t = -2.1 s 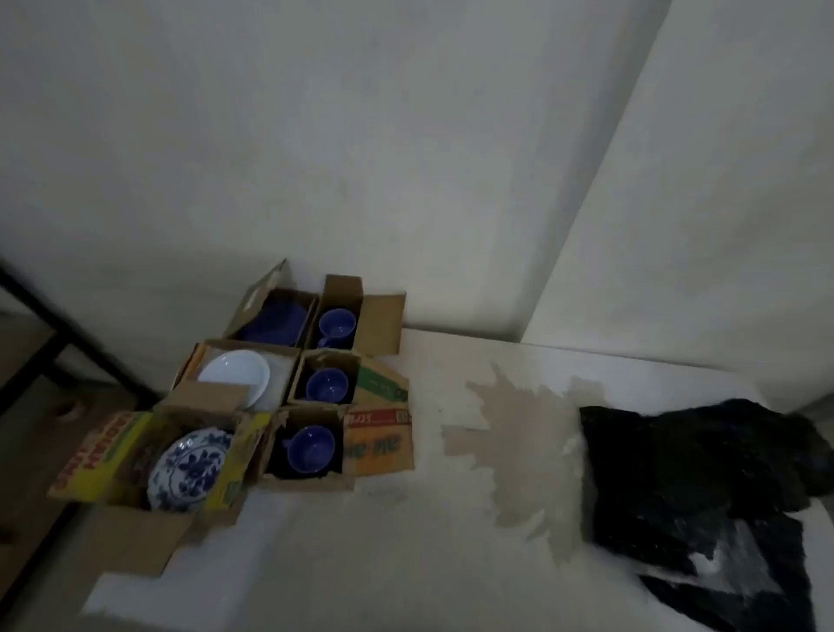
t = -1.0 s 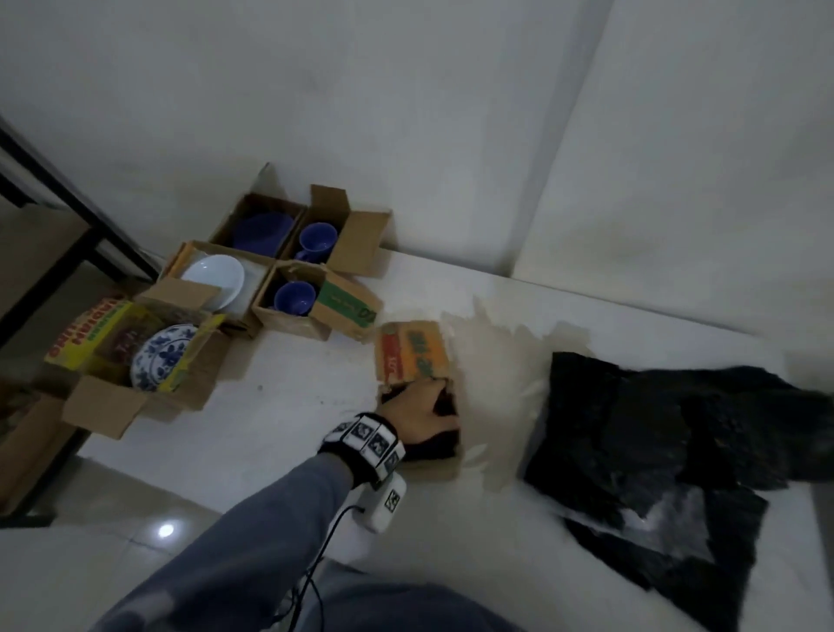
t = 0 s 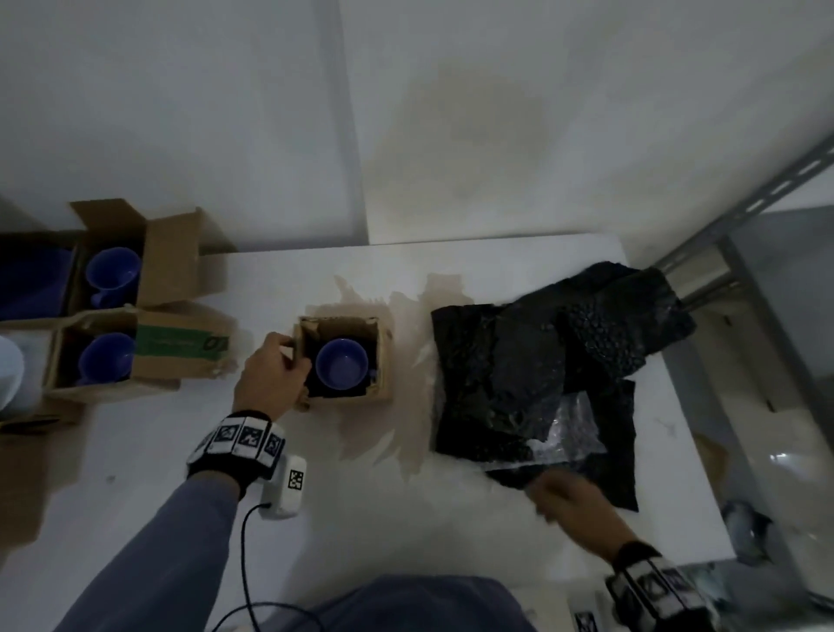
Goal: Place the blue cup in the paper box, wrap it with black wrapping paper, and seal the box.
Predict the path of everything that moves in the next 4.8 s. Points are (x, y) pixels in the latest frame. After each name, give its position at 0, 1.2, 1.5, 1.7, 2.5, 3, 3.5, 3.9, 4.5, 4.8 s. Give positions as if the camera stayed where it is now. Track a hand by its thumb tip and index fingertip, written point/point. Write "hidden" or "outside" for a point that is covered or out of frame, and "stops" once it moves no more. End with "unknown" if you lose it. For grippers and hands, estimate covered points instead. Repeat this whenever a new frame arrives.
small cardboard box with orange printed flap: (343, 361) (247, 345) stops
black wrapping sheet: (524, 371) (368, 398) (352, 379) (353, 372) (318, 407) (317, 417) (332, 400) (332, 392) (344, 392) (342, 394)
left hand: (306, 362)/(294, 347) (359, 388)/(361, 359) (321, 401)/(314, 363) (324, 415)/(319, 392) (262, 377)/(267, 371) (253, 384)/(253, 368) (295, 379)/(291, 356) (301, 421)/(317, 385) (319, 412)/(333, 376) (320, 412)/(344, 371)
right hand: (523, 489)/(530, 503) (431, 331)/(450, 316) (406, 355)/(397, 322) (400, 368)/(392, 338) (357, 380)/(349, 341) (370, 376)/(364, 348) (381, 367)/(382, 347) (360, 411)/(374, 373) (360, 418)/(379, 362) (364, 416)/(377, 367)

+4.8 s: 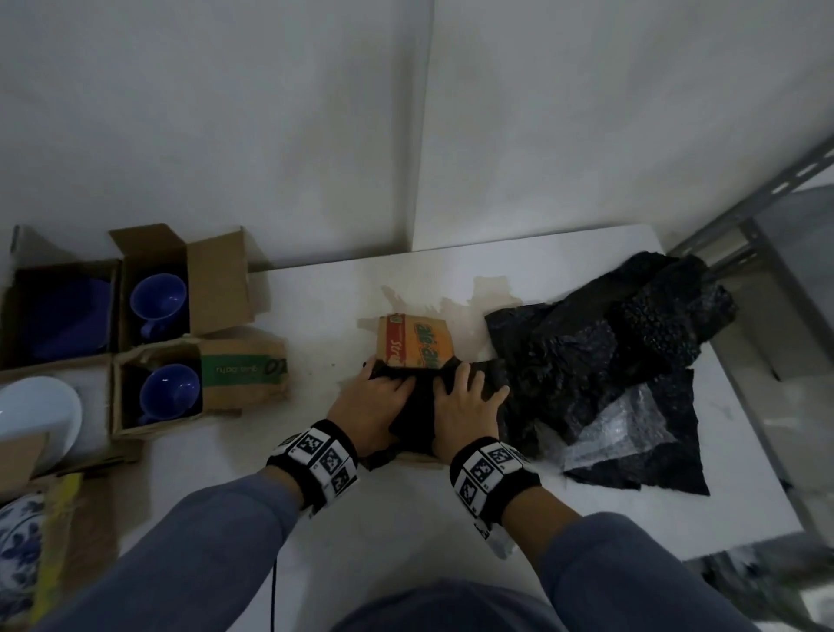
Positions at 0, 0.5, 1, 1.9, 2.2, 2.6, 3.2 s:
small cardboard box with orange printed flap: (416, 378) (416, 378) (467, 413) (480, 433) (486, 417) (467, 407) (456, 391)
black wrapping sheet: (418, 409) (431, 410) (435, 439) (433, 469) (433, 455) (430, 448) (422, 437)
left hand: (399, 429)/(413, 385) (410, 443)/(410, 411) (433, 438)/(407, 389) (438, 440)/(420, 396) (434, 431)/(411, 391) (419, 430)/(404, 388) (426, 424)/(400, 387)
right hand: (440, 428)/(446, 378) (436, 434)/(449, 435) (468, 436)/(482, 407) (455, 452)/(454, 434) (453, 454)/(444, 406) (439, 456)/(428, 376) (453, 435)/(433, 379)

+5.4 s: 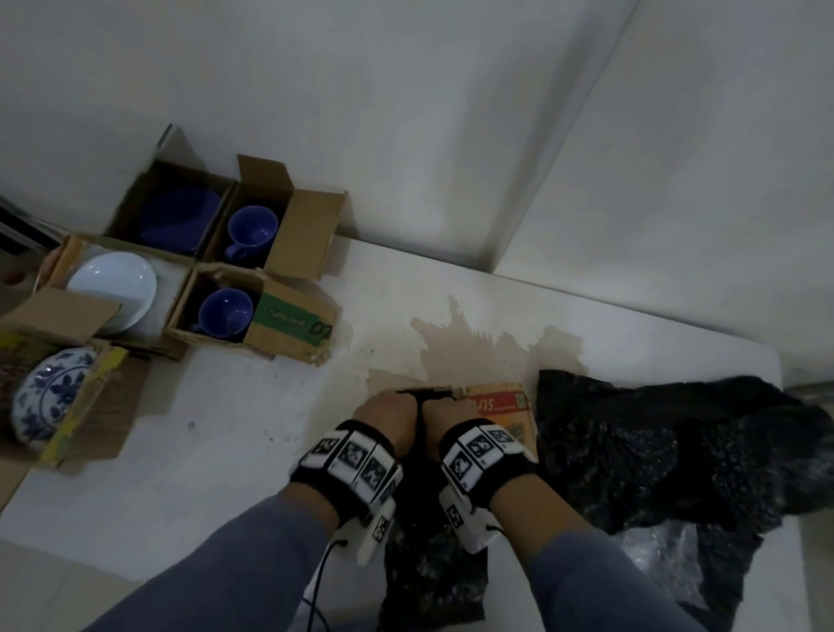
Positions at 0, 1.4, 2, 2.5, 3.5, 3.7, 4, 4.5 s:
small cardboard box with orange printed flap: (443, 414) (443, 414) (426, 438) (422, 480) (408, 469) (416, 463) (414, 463) (389, 474)
black wrapping sheet: (422, 489) (422, 490) (433, 482) (363, 424) (391, 361) (395, 360) (403, 371) (412, 376)
left hand: (405, 417)/(404, 412) (407, 430)/(401, 423) (443, 492)/(454, 465) (417, 490)/(440, 461) (429, 459)/(442, 405) (431, 454)/(439, 405) (424, 456)/(431, 405) (414, 452)/(429, 428)
right hand: (424, 431)/(427, 424) (421, 439)/(427, 431) (467, 406)/(468, 397) (459, 432)/(451, 382) (438, 449)/(444, 431) (432, 460)/(443, 422) (433, 452)/(443, 423) (417, 471)/(429, 467)

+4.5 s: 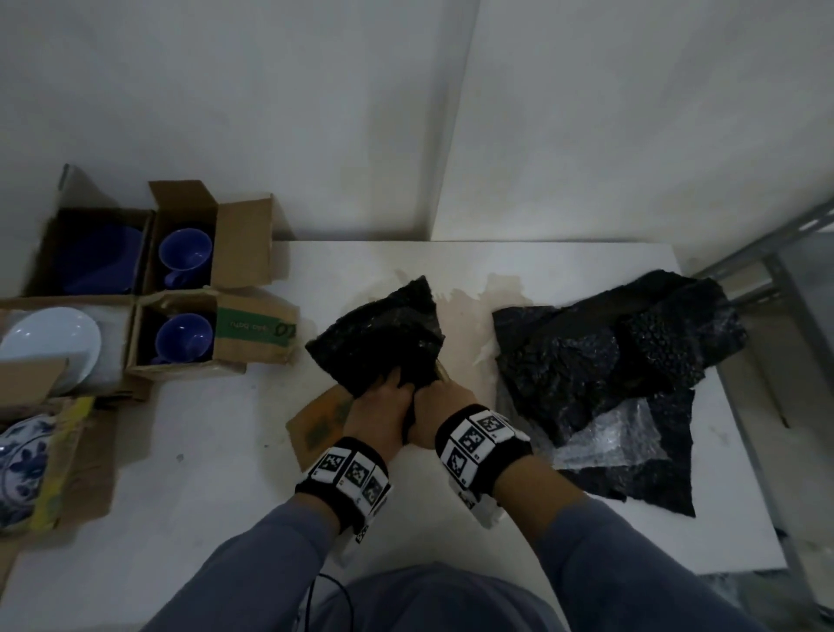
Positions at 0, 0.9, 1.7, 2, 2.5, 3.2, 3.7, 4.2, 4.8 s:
small cardboard box with orange printed flap: (391, 410) (391, 373) (391, 373) (391, 373) (391, 373) (391, 373) (391, 373) (391, 373) (405, 383)
black wrapping sheet: (384, 343) (387, 357) (392, 368) (395, 365) (396, 371) (399, 375) (397, 370) (397, 370) (387, 378)
left hand: (405, 409)/(412, 386) (408, 396)/(401, 389) (394, 393)/(392, 383) (387, 385)/(390, 380) (391, 391)/(396, 387) (389, 384)/(392, 385) (388, 386)/(390, 386) (388, 390)/(388, 390) (405, 406)/(397, 385)
right hand: (412, 421)/(422, 416) (407, 384)/(406, 380) (406, 388)/(402, 375) (402, 386)/(401, 370) (403, 390)/(400, 393) (400, 402)/(402, 395) (399, 397)/(401, 389) (405, 403)/(404, 392) (408, 401)/(407, 392)

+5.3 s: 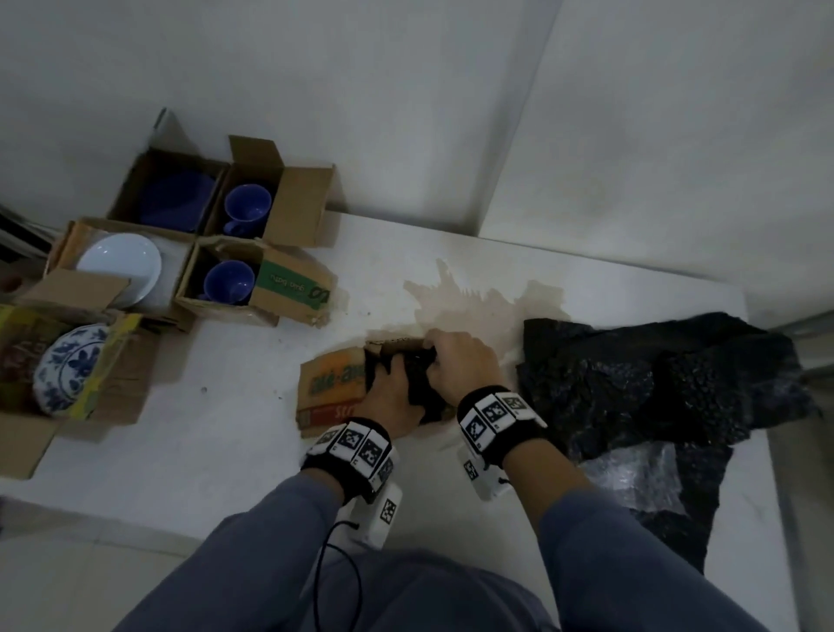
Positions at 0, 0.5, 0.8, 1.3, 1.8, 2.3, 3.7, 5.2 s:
small cardboard box with orange printed flap: (401, 381) (407, 404) (413, 408) (424, 412) (434, 415) (430, 414) (444, 482) (413, 453)
black wrapping sheet: (405, 371) (405, 371) (407, 371) (407, 374) (417, 371) (400, 373) (419, 416) hidden
left hand: (424, 402)/(404, 360) (429, 395)/(415, 365) (420, 399)/(420, 369) (419, 401)/(417, 366) (436, 399)/(422, 360) (436, 395)/(404, 358) (388, 396)/(393, 380) (393, 457)/(454, 379)
right hand: (439, 361)/(431, 346) (452, 374)/(451, 375) (450, 381)/(451, 376) (452, 385)/(453, 378) (451, 389)/(454, 381) (448, 400)/(454, 393) (457, 400)/(465, 406) (456, 437)/(479, 439)

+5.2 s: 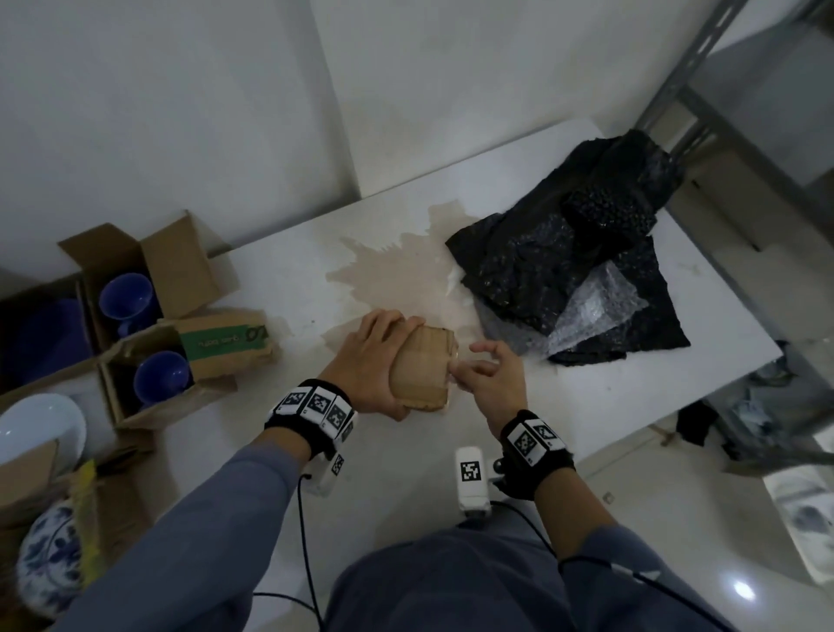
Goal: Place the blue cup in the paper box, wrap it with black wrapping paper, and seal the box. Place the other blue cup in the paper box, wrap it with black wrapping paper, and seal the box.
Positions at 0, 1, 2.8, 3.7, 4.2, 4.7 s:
small cardboard box with orange printed flap: (414, 366) (418, 360) (358, 284) (325, 191) (327, 200) (327, 200)
left hand: (412, 415)/(419, 321) (453, 366)/(421, 320) (371, 335)/(316, 298) (335, 232)/(304, 212) unknown
right hand: (451, 365)/(470, 354) (447, 379)/(451, 374) (383, 330)/(398, 304) (422, 333)/(413, 323) unknown

